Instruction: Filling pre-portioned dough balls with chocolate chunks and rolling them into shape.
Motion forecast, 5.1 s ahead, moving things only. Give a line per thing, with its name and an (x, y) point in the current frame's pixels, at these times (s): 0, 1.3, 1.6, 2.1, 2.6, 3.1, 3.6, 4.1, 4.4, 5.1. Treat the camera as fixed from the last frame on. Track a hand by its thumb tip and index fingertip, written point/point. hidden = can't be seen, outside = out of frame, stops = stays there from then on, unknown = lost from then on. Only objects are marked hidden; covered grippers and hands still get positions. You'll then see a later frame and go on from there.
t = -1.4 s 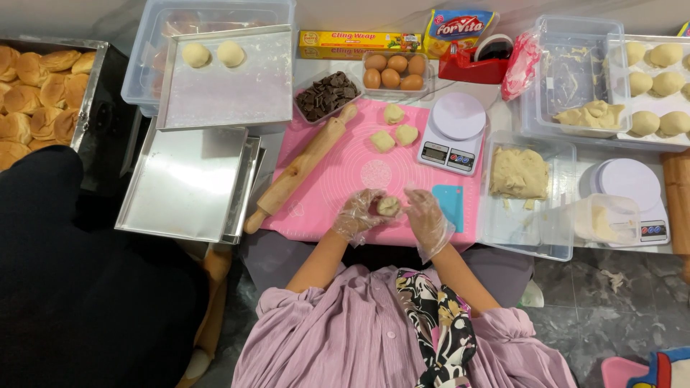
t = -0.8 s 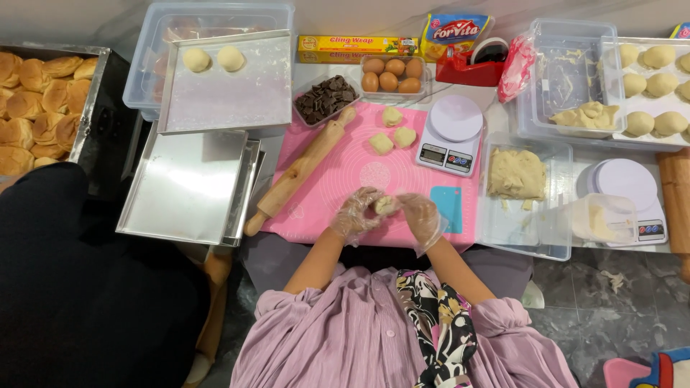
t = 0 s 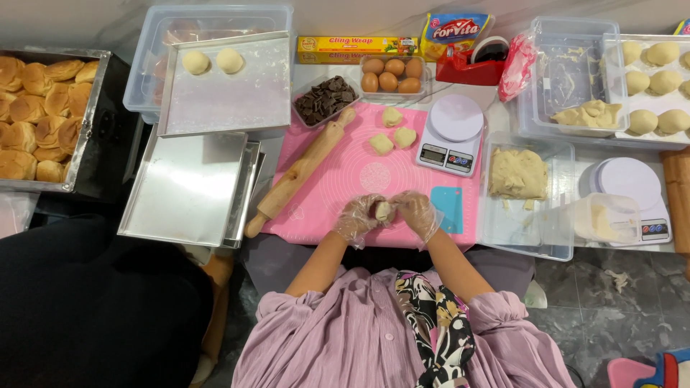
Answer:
left hand: (381, 226)/(385, 202) (381, 224)/(386, 203) (386, 227)/(388, 206) (385, 224)/(385, 201) (377, 220)/(378, 200) (380, 219)/(382, 200) (384, 221)/(383, 198) (382, 221)/(381, 199) (381, 213)/(378, 199) (380, 210)/(378, 205)
right hand: (396, 202)/(389, 199) (395, 205)/(390, 202) (401, 209)/(400, 203) (395, 205)/(391, 203) (380, 212)/(380, 202) (387, 205)/(387, 198) (395, 205)/(392, 196) (393, 199)/(394, 198) (389, 211)/(393, 206) (391, 204)/(391, 205)

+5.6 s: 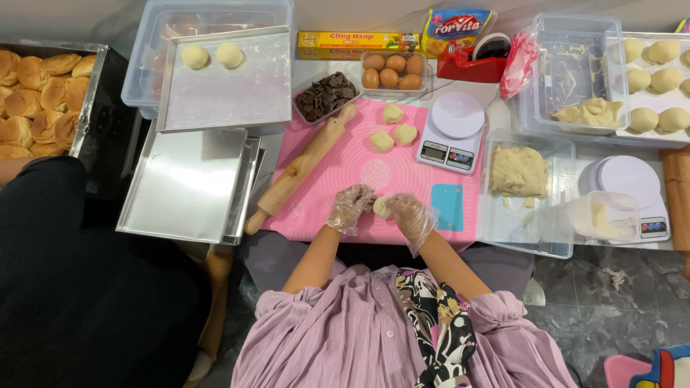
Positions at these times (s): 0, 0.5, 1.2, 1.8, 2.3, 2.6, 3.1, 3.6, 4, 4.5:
left hand: (372, 195)/(373, 193) (372, 193)/(372, 192) (382, 219)/(380, 198) (383, 218)/(386, 191) (387, 226)/(388, 196) (375, 219)/(381, 198) (388, 219)/(385, 190) (382, 216)/(387, 193) stops
right hand: (384, 207)/(381, 204) (382, 202)/(379, 206) (399, 205)/(397, 203) (396, 202)/(391, 195) (398, 203)/(399, 199) (382, 202)/(387, 201) (399, 200)/(403, 192) (400, 198)/(400, 201) (391, 198)/(394, 197) (390, 196)/(394, 198)

